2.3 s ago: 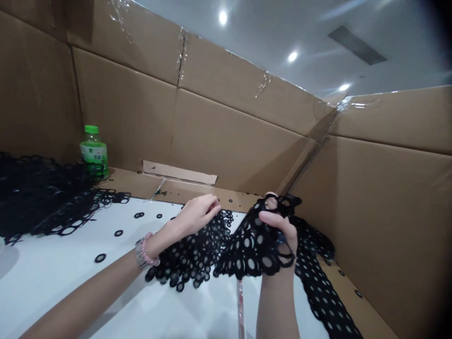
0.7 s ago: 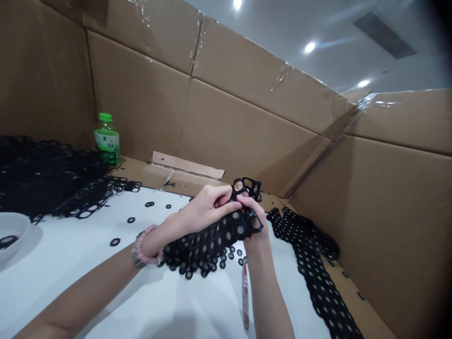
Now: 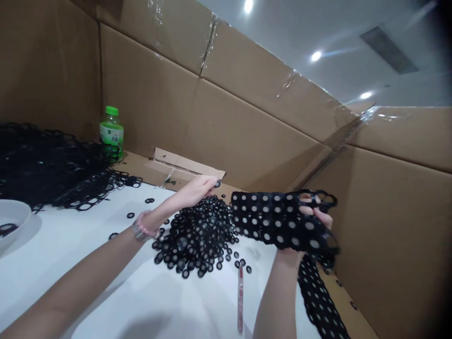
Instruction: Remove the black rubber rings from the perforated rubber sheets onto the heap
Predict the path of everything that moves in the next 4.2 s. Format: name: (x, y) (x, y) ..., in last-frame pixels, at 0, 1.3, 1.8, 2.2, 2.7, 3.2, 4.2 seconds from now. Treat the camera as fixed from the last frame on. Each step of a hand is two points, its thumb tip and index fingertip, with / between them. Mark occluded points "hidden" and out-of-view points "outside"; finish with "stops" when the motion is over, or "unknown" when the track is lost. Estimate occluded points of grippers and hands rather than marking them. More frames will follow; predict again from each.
black perforated rubber sheet: (281, 220) (250, 205) (272, 218) (248, 211) (248, 200) (247, 195) (230, 238)
left hand: (221, 185)/(212, 196) (241, 207)/(236, 216) unknown
right hand: (302, 202)/(300, 198) (240, 202)/(252, 202) (275, 206)/(280, 201) (252, 200)/(260, 201) (247, 204)/(252, 198) (251, 208)/(257, 196) (270, 217)/(269, 207)

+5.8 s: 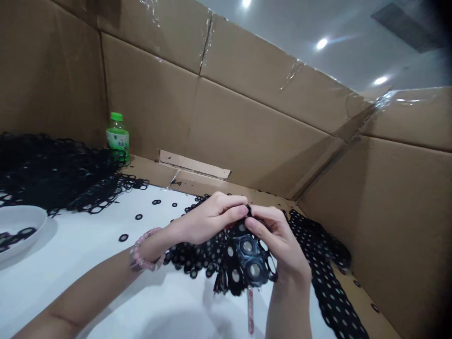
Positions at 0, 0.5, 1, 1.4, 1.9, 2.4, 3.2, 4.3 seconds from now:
black perforated rubber sheet: (244, 256) (290, 222) (245, 226) (237, 238) (243, 237) (249, 236) (259, 222) (259, 218)
left hand: (251, 208)/(235, 223) (227, 189)/(217, 200) (223, 187)/(219, 198) (246, 202)/(237, 215) (219, 217)/(213, 217) (248, 209)/(231, 217) (229, 190)/(222, 201) unknown
right hand: (247, 222)/(244, 231) (307, 201)/(280, 201) (257, 201)/(250, 200) (245, 204)/(241, 207) unknown

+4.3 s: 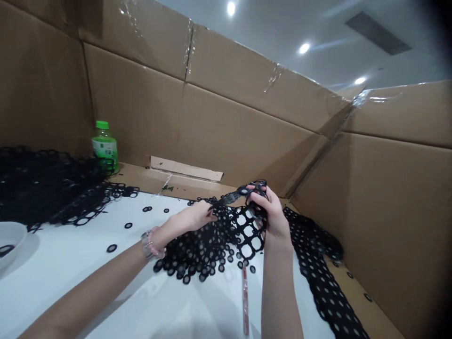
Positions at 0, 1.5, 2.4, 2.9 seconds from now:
black perforated rubber sheet: (245, 217) (246, 227) (249, 233) (224, 238)
right hand: (251, 193)/(252, 186) (263, 208)/(267, 202) (266, 203)/(266, 194) (228, 208)/(237, 203)

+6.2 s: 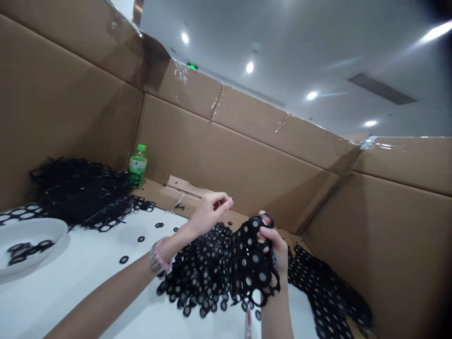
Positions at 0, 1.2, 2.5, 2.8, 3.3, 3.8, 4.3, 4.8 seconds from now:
black perforated rubber sheet: (254, 261) (244, 255) (244, 248) (260, 246) (236, 247) (275, 243) (250, 244) (249, 239)
right hand: (261, 227)/(262, 220) (266, 229)/(271, 227) (258, 224)/(258, 224) (273, 218)/(269, 216) (239, 220)/(244, 218) (290, 222)/(286, 216) (261, 214)/(266, 216) (266, 216)/(269, 215)

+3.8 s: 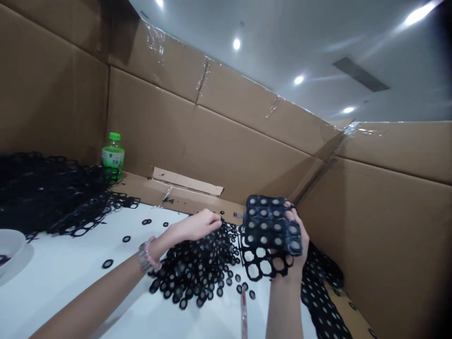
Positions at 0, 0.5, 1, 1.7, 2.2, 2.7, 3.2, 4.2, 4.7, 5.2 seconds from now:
black perforated rubber sheet: (270, 234) (245, 237) (244, 232) (255, 242) (242, 237) (248, 221) (249, 228) (253, 241) (283, 252) (249, 255)
left hand: (223, 223)/(211, 231) (224, 209)/(216, 222) (235, 214)/(221, 227) (218, 219)/(212, 229) (237, 221)/(221, 232) (248, 238)/(231, 248) (248, 242)/(229, 252) (229, 218)/(217, 232) (232, 222)/(216, 233) (229, 217)/(217, 230)
right hand: (285, 212)/(280, 205) (256, 205)/(261, 206) (261, 207)/(263, 206) (265, 217)/(268, 205) (251, 211)/(265, 216) (255, 215)/(266, 221) (249, 215)/(265, 217) (262, 218)/(270, 213) (299, 226)/(294, 214) (256, 225)/(253, 206)

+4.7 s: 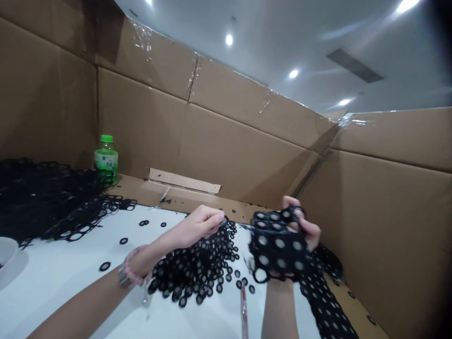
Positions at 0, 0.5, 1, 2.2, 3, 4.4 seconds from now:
black perforated rubber sheet: (277, 245) (243, 250) (234, 252) (244, 237) (244, 227) (251, 246)
left hand: (226, 219)/(210, 229) (223, 213)/(212, 228) (224, 211)/(218, 227) (224, 220)/(213, 231) (242, 241)/(222, 246) (229, 219)/(224, 233)
right hand: (291, 218)/(287, 207) (249, 220)/(247, 202) (248, 221)/(246, 202) (264, 211)/(265, 202) (250, 210)/(260, 210) (273, 220)/(273, 201)

